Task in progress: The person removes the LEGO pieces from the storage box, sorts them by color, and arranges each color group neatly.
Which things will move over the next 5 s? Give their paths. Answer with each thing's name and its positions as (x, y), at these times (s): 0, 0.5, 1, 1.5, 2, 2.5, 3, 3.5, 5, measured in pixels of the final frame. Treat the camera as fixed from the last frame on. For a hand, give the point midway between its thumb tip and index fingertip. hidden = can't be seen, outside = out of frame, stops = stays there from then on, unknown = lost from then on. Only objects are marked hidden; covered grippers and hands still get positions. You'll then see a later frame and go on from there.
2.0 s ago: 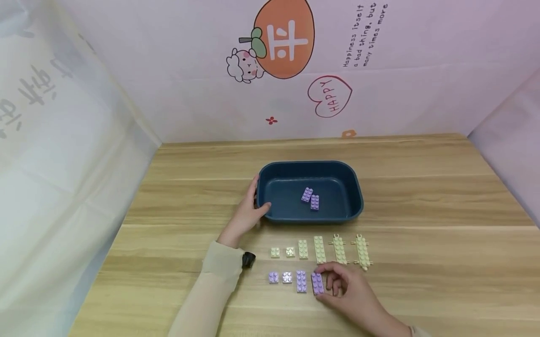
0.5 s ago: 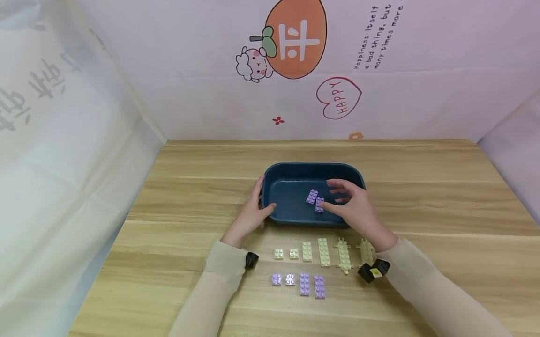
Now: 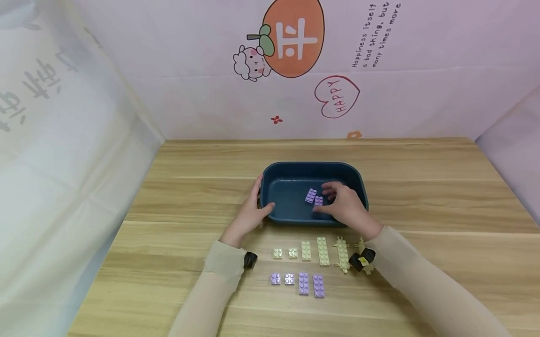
purple 2x4 LEGO brick: (318, 203) (319, 202) (316, 200) (321, 195) (326, 198) (333, 202) (340, 212) (346, 231) (338, 286)
right hand: (323, 198) (321, 201) (320, 200) (323, 196) (329, 197) (336, 200) (344, 211) (350, 229) (341, 289)

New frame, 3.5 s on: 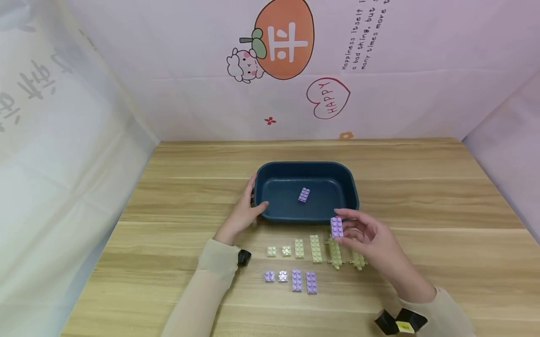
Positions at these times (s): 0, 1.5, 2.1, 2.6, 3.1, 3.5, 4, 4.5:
purple 2x4 LEGO brick: (337, 227) (329, 282) stops
right hand: (340, 225) (332, 284) (336, 268) (325, 195) (320, 193) (317, 192) (313, 195) (310, 194)

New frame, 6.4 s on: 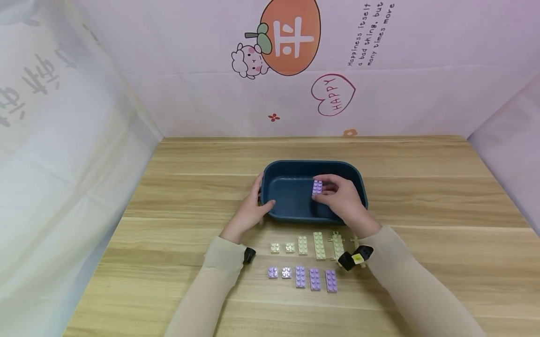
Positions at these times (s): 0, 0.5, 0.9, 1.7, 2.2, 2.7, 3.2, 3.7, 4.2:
purple 2x4 LEGO brick: (317, 188) (325, 196) (336, 210) (356, 259) (352, 276) stops
right hand: (319, 187) (328, 195) (338, 210) (357, 260) (353, 279) (353, 280) (353, 279) (353, 277) (367, 240)

